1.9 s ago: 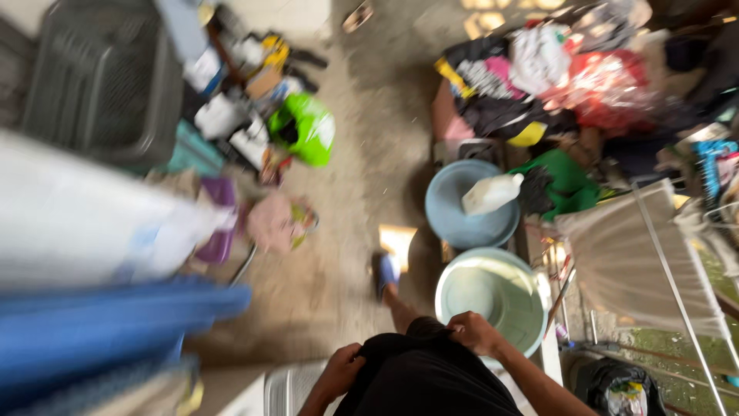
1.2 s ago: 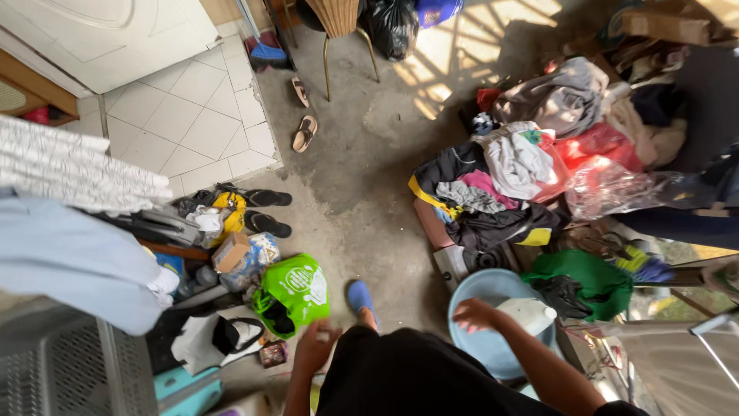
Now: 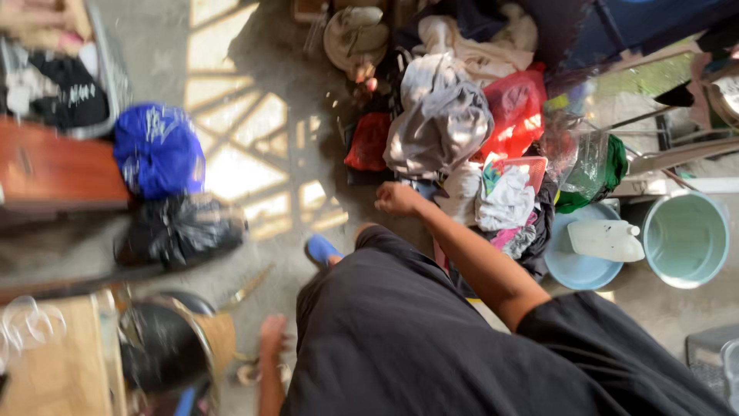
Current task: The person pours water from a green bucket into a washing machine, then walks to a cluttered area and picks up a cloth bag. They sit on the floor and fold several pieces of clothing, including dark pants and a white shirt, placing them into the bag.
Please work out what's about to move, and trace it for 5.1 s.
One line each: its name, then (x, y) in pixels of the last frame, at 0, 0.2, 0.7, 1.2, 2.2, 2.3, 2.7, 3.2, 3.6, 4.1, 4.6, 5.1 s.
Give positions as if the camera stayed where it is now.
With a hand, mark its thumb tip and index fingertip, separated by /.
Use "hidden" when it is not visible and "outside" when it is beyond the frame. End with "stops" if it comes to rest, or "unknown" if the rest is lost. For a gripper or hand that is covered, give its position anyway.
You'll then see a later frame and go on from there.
gray laundry basket with clothes: (52, 69) (52, 69) (52, 69) (52, 69) (52, 69) (52, 69) (59, 90) (54, 54) (93, 57) (94, 90) stops
beige cloth bag: (40, 17) (40, 17) (40, 17) (40, 17) (40, 17) (40, 17) (40, 17) outside outside outside (58, 9) (75, 3)
left hand: (283, 308)/(269, 309) (133, 167)/(118, 159) (149, 131)/(144, 148) outside/(15, 66) (52, 38)/(73, 48) (65, 63)/(89, 74) (92, 97)/(113, 107) (82, 43)/(95, 44) (117, 26)/(123, 29) (50, 25)/(80, 46) (97, 13)/(106, 20) (95, 12)/(117, 21)
right hand: (377, 204)/(381, 193) (387, 199)/(405, 192) (275, 20)/(281, 24) outside outside outside (16, 53)/(4, 66) outside (18, 67)/(25, 73) outside outside/(8, 4) (38, 3)/(25, 3)

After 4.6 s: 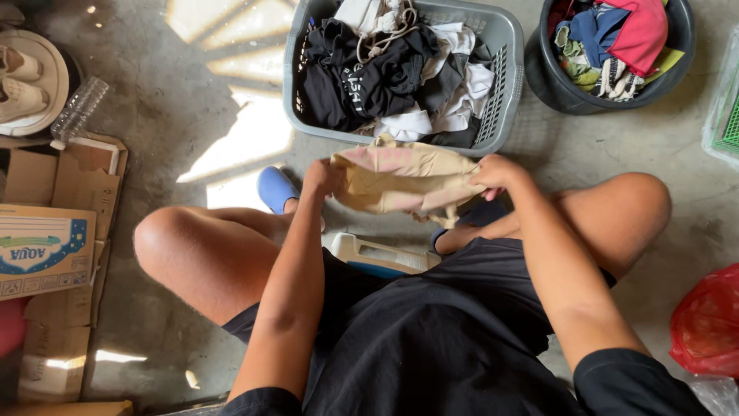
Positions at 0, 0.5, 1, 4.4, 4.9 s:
beige cloth bag: (406, 179) (394, 206) (395, 212) stops
dark cargo pants: (442, 87) (442, 87) (405, 67) hidden outside
left hand: (349, 162)/(347, 161) (363, 181)/(346, 178) (371, 149)/(352, 138) unknown
right hand: (462, 185)/(473, 187) (420, 172)/(444, 180) (395, 27)/(399, 38) unknown

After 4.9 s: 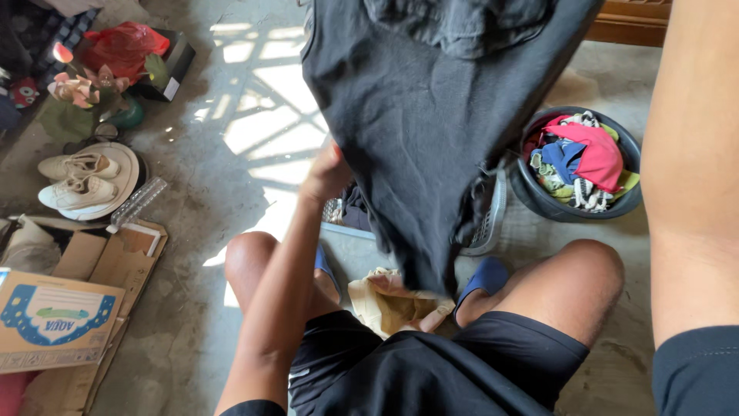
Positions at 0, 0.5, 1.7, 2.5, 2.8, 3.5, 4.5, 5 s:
beige cloth bag: (396, 306) (396, 306) (396, 306) (396, 306) (396, 306) (404, 302) (316, 206) (365, 213)
dark cargo pants: (433, 121) (444, 214) (427, 180) (416, 208) (417, 212) (466, 205) (400, 169) (346, 217)
left hand: (330, 142)/(360, 119) (329, 215)/(397, 202) (413, 216)/(381, 171) (388, 202)/(403, 194) (371, 209)/(413, 205) (389, 298)/(381, 289) (329, 247)/(318, 175) (310, 246)/(327, 182)

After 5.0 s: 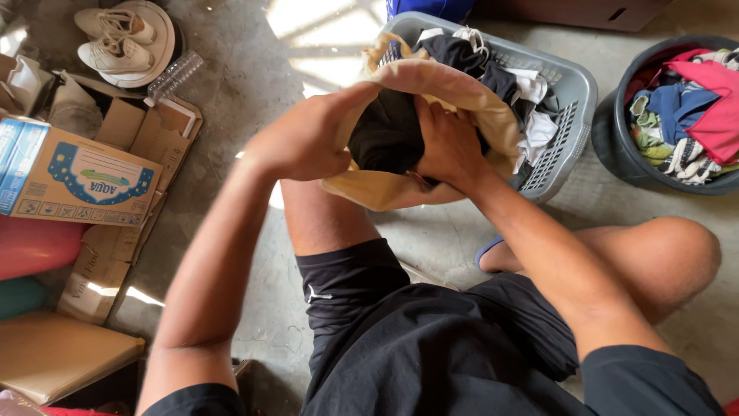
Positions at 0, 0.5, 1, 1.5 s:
beige cloth bag: (421, 133) (456, 217) (437, 220) (452, 200)
dark cargo pants: (390, 133) (442, 220) (433, 229) (433, 229)
left hand: (341, 161)/(377, 81) (400, 215)/(421, 180) (397, 221)/(410, 196) (422, 194)/(428, 168)
right hand: (406, 163)/(418, 100) (457, 246)/(446, 195) (444, 205)/(450, 207) (491, 164)/(494, 169)

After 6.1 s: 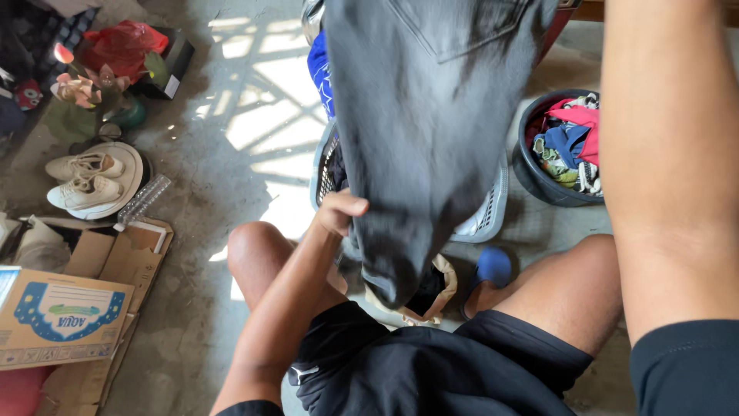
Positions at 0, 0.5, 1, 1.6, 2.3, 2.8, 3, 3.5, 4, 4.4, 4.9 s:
beige cloth bag: (421, 291) (421, 291) (421, 291) (421, 291) (421, 291) (421, 291) (421, 291) (396, 289) (407, 281) (413, 267) (404, 276)
dark gray jeans: (427, 127) (443, 157) (384, 155) (436, 189) (405, 209) (411, 219) (418, 242) (403, 262) (405, 282) (408, 293) (401, 270)
left hand: (352, 200)/(384, 182) (380, 52)/(436, 56) (312, 24)/(382, 40) (443, 225)/(398, 172) (354, 204)/(380, 202) (411, 204)/(420, 212) (423, 240)/(427, 248) (393, 301)/(388, 288) (378, 278)/(379, 284) (392, 267)/(396, 259) (369, 278)/(369, 289)
right hand: (509, 27)/outside (490, 181)/(450, 161) (411, 174)/(409, 162) (472, 158)/(449, 162) (422, 190)/(430, 164) (413, 241)/(416, 212) (425, 274)/(422, 248) (420, 282)/(416, 250) (431, 301)/(417, 275) (422, 293)/(405, 275) (395, 278)/(400, 263)

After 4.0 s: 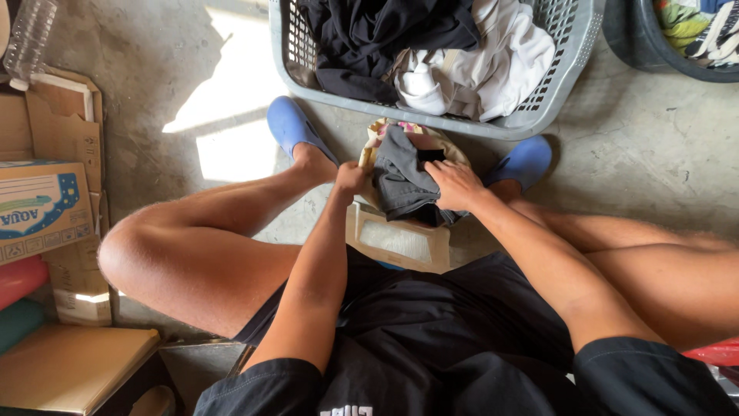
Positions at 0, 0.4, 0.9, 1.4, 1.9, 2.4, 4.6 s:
beige cloth bag: (410, 171) (419, 165) (406, 164) (419, 163) (417, 168) (408, 166) (410, 197)
dark gray jeans: (406, 173) (409, 185) (403, 167) (436, 172) (423, 170) (407, 170) (411, 197)
left hand: (373, 159)/(375, 164) (392, 152)/(398, 142) (362, 158)/(363, 168) (389, 164)/(393, 166) (384, 157)/(388, 141) (434, 195)/(445, 154) unknown
right hand: (436, 197)/(423, 164) (426, 185)/(408, 162) (395, 175)/(402, 155) (384, 181)/(384, 165) (463, 148)/(467, 146) (458, 152)/(464, 159) unknown

